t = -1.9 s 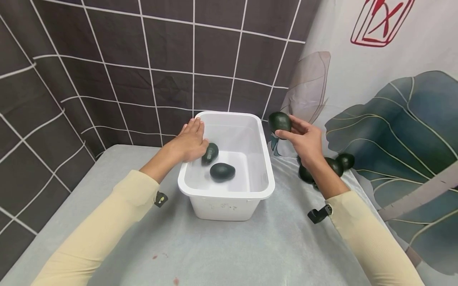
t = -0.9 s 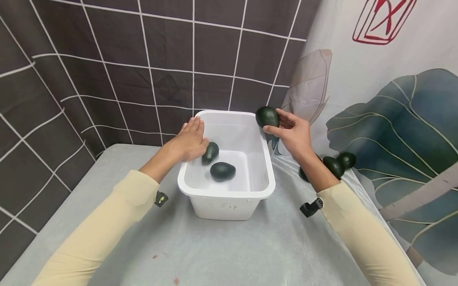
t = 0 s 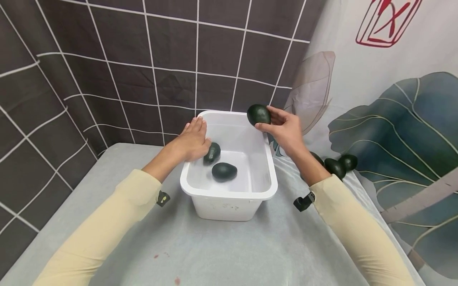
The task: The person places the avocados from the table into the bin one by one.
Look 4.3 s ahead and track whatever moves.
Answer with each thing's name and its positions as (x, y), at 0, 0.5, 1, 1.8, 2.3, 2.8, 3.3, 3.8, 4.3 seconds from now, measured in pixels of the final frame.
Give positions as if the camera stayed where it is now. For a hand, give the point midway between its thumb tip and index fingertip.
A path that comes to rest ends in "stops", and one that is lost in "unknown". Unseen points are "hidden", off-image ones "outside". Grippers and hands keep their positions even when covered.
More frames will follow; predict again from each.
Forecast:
dark green avocado: (258, 115) (255, 115) (252, 117) (215, 168) stops
right hand: (265, 115) (262, 115) (258, 117) (263, 118) (268, 119) (272, 122) (276, 124) (280, 127) (284, 129)

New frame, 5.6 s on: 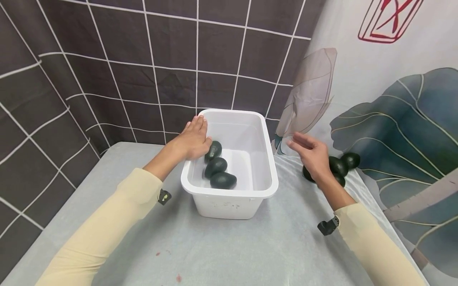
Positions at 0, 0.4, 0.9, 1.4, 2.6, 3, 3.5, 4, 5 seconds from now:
right hand: (296, 137) (299, 139) (305, 143) (311, 146) (323, 153) (327, 153) (333, 156) (337, 160) (339, 170)

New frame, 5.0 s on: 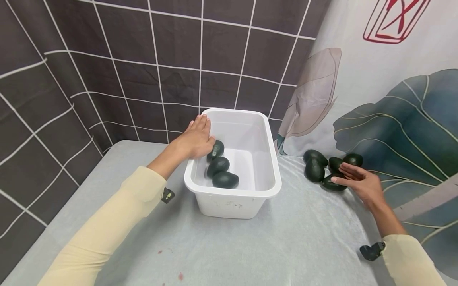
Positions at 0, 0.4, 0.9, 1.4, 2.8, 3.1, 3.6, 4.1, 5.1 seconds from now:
dark green avocado: (334, 183) (334, 183) (334, 183) (335, 181) (334, 167) (333, 163) (328, 159) (325, 154) (323, 151)
right hand: (342, 171) (343, 175) (341, 182) (343, 182) (344, 170) (342, 165) (335, 161) (332, 157) (331, 153)

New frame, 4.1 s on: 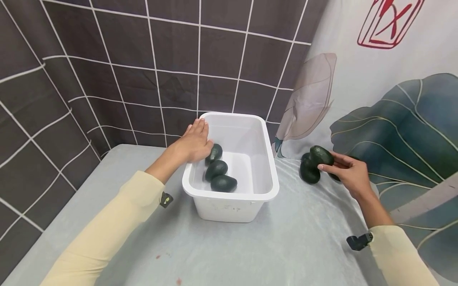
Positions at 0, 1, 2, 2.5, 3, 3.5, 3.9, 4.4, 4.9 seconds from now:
dark green avocado: (321, 156) (319, 153) (316, 146) (312, 142) (305, 139) (296, 137) (294, 136) (291, 131) (290, 129)
right hand: (329, 160) (328, 156) (324, 149) (319, 145) (312, 141) (303, 139) (300, 137) (297, 133) (294, 131)

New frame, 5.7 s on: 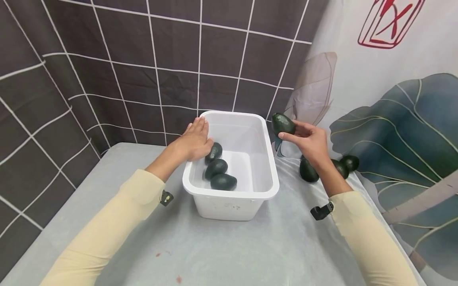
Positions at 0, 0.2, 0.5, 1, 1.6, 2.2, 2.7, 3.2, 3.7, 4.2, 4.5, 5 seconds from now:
dark green avocado: (283, 125) (281, 122) (277, 119) (272, 117) (264, 115) (260, 113) (254, 115) (253, 116) (240, 164) stops
right hand: (289, 127) (288, 125) (284, 121) (278, 120) (270, 116) (265, 115) (260, 116) (259, 116) (261, 118) (266, 120) (270, 121) (276, 125)

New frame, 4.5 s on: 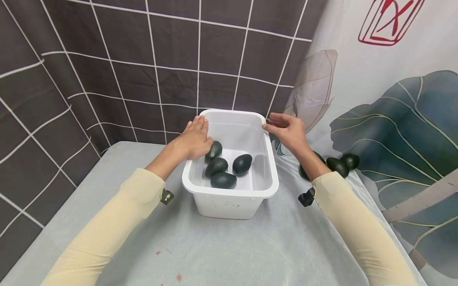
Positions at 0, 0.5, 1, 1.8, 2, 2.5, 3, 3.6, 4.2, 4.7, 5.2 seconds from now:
right hand: (270, 120) (276, 124) (283, 127) (294, 134) (295, 135) (300, 137) (303, 141) (306, 144) (310, 148) (315, 153) (317, 158)

